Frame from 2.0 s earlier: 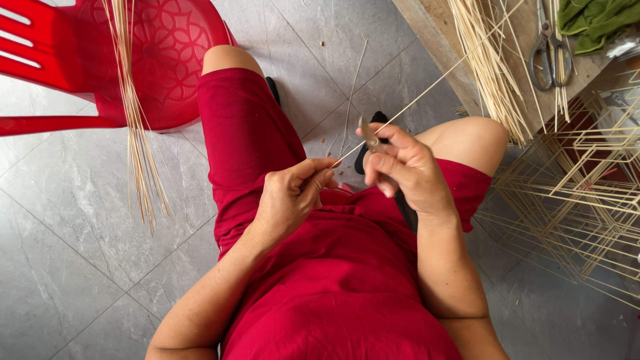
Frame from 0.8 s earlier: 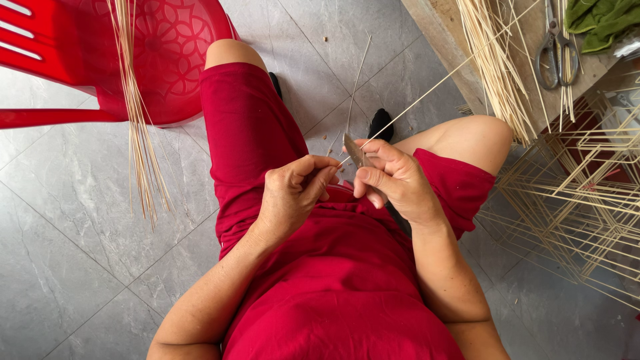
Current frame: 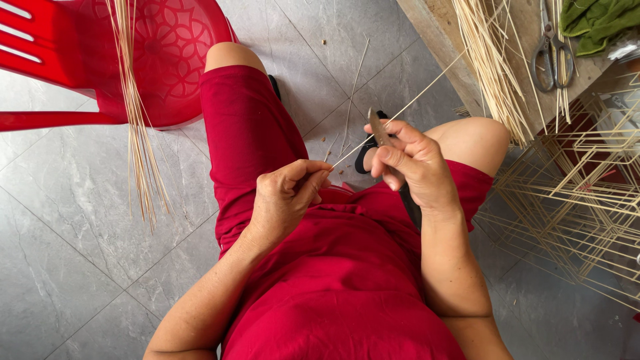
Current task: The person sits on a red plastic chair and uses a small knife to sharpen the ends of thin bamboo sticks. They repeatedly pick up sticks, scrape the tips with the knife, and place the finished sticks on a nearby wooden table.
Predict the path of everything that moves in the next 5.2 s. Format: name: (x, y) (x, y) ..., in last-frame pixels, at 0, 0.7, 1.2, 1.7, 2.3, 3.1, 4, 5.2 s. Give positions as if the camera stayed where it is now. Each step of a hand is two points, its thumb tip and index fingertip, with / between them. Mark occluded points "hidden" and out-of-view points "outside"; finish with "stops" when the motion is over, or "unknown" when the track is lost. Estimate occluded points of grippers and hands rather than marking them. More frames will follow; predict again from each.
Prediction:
small knife with black handle: (395, 170) (374, 192) (371, 195) (377, 194) (365, 213) (370, 188) (400, 164) (484, 101)
thin bamboo strip: (422, 92) (406, 72) (403, 76) (403, 75) (397, 68) (419, 67) (116, 94) hidden
left hand: (324, 174)/(328, 167) (319, 167)/(324, 164) (321, 171)/(325, 165) (321, 171)/(325, 167) (316, 166)/(321, 163) (314, 200)/(320, 184) (126, 201)/(119, 194) (400, 51)/(404, 51)
right hand: (381, 148)/(371, 130) (356, 176)/(358, 132) (354, 178)/(349, 146) (359, 178)/(370, 125) (352, 209)/(329, 173) (356, 167)/(337, 139) (387, 129)/(374, 114) (470, 64)/(472, 75)

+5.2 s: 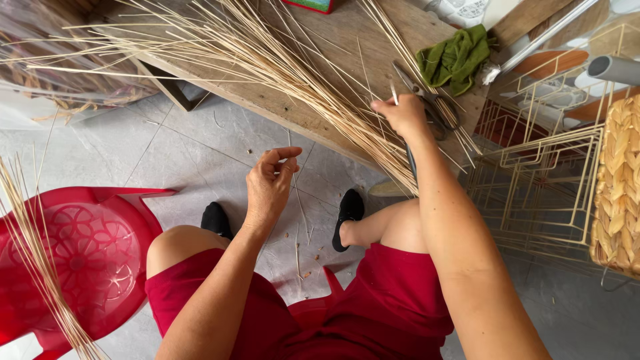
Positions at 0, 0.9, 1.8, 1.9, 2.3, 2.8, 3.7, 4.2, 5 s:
small knife with black handle: (404, 130) (414, 108) (464, 109) (468, 116) (363, 170) (401, 183) (388, 204) (346, 208) (315, 245)
long bamboo stick: hidden hidden (431, 25) (445, 23) (216, 121) (138, 147) (260, 222) (235, 243) (221, 243)
left hand: (291, 158)/(297, 153) (288, 156)/(293, 151) (279, 156)/(285, 151) (278, 155)/(284, 150) (286, 167)/(292, 146) (190, 145)/(209, 136) (313, 203)/(313, 193) (305, 199)/(304, 181) (297, 201)/(292, 183)
right hand: (374, 106)/(382, 111) (387, 108)/(392, 107) (451, 82)/(451, 76) (460, 78)/(460, 72) (328, 159)/(323, 147) (357, 172)/(363, 164) (346, 198)/(346, 181) (345, 181)/(316, 150) (314, 212)/(299, 184)

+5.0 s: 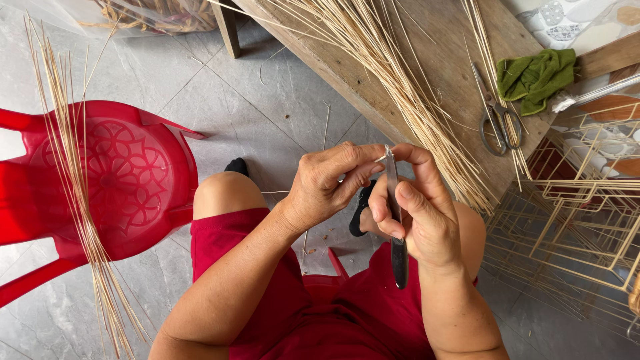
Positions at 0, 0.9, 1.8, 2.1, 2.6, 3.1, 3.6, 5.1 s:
small knife with black handle: (396, 217) (395, 214) (393, 209) (393, 207) (394, 204) (393, 199) (402, 199) (379, 195)
long bamboo stick: (290, 191) (287, 182) (287, 178) (287, 179) (287, 178) (286, 179) (282, 179) (341, 133)
left hand: (379, 170)/(383, 150) (377, 164)/(381, 145) (370, 159)/(379, 140) (369, 156)/(377, 140) (367, 154)/(376, 142) (370, 157)/(373, 140) (370, 155)/(369, 145) (355, 136)/(355, 112)
right hand: (408, 183)/(391, 152) (404, 183)/(387, 155) (399, 174)/(386, 150) (399, 172)/(384, 149) (399, 168)/(384, 148) (398, 161)/(383, 139) (407, 156)/(392, 138) (361, 137)/(352, 129)

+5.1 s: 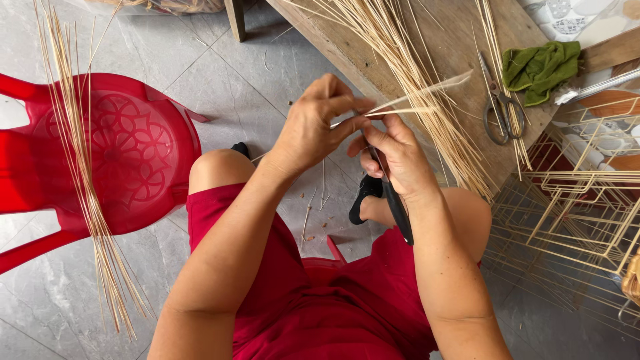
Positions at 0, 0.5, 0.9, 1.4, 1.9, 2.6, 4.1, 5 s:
small knife with black handle: (387, 183) (367, 191) (368, 179) (378, 181) (361, 192) (370, 188) (391, 194) (409, 154)
long bamboo stick: (352, 119) (328, 132) (340, 105) (356, 98) (311, 70) (344, 79) (291, 78) (365, 105)
left hand: (367, 122)/(369, 97) (356, 91)/(359, 88) (321, 71)/(307, 32) (359, 104)/(357, 103) (317, 50)/(316, 39) (347, 99)/(346, 99) (285, 46)/(282, 29) (370, 106)/(376, 100)
right hand: (373, 124)/(363, 116) (338, 138)/(333, 133) (346, 127)/(340, 124) (358, 122)/(353, 116) (332, 147)/(328, 143) (345, 134)/(338, 131) (373, 140)/(364, 142) (405, 119)/(397, 122)

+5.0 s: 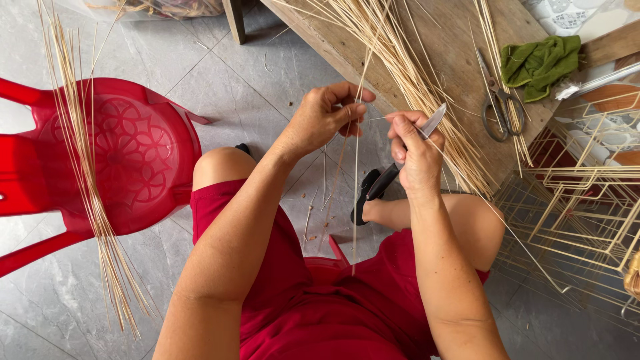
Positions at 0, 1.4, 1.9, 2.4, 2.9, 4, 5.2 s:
small knife with black handle: (405, 153) (412, 149) (453, 142) (464, 143) (464, 142) (472, 142) (469, 145)
long bamboo stick: (359, 105) (388, 102) (427, 116) (433, 117) (436, 116) (417, 110) (148, 180)
left hand: (364, 106)/(371, 100) (368, 128)/(381, 133) (377, 139)/(381, 144) (379, 135)/(379, 141) (383, 138)/(383, 144) (379, 130)/(385, 135) (17, 138)/(25, 127)
right hand: (400, 118)/(392, 121) (402, 116)/(391, 106) (445, 103)/(437, 110) (463, 104)/(456, 109) (465, 102)/(459, 112) (486, 99)/(475, 100) (482, 99)/(474, 99)

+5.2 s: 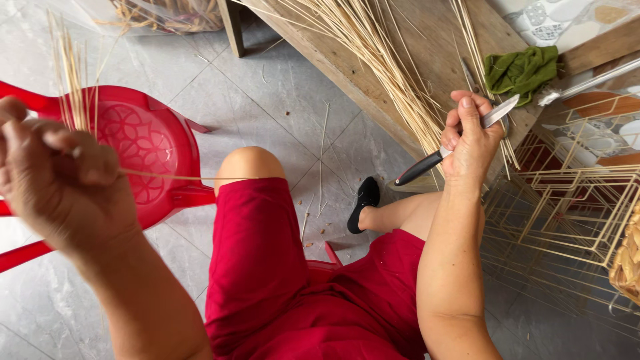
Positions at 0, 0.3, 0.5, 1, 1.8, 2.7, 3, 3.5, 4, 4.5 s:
small knife with black handle: (457, 142) (459, 144) (461, 148) (478, 165) (452, 161) (444, 173) (446, 167) (455, 163) stops
long bamboo stick: (150, 175) (132, 232) (122, 262) (137, 248) (341, 98) (403, 135) (418, 144) (425, 144) (425, 142) (419, 142)
left hand: (32, 133)/(40, 124) outside (24, 186)/(28, 177) (23, 174)/(25, 165) (321, 151)/(332, 147) (385, 154)/(393, 159) (388, 165)/(395, 173) (391, 165)/(398, 171) (391, 162)/(397, 166) (388, 157)/(394, 163)
right hand: (467, 98)/(460, 98) (469, 102)/(462, 101) (469, 110)/(460, 106) (497, 124)/(489, 121) (473, 116)/(444, 113) (446, 121)/(432, 122) (450, 122)/(436, 115) (455, 125)/(442, 132) (449, 126)/(441, 135) (451, 124)/(443, 138)

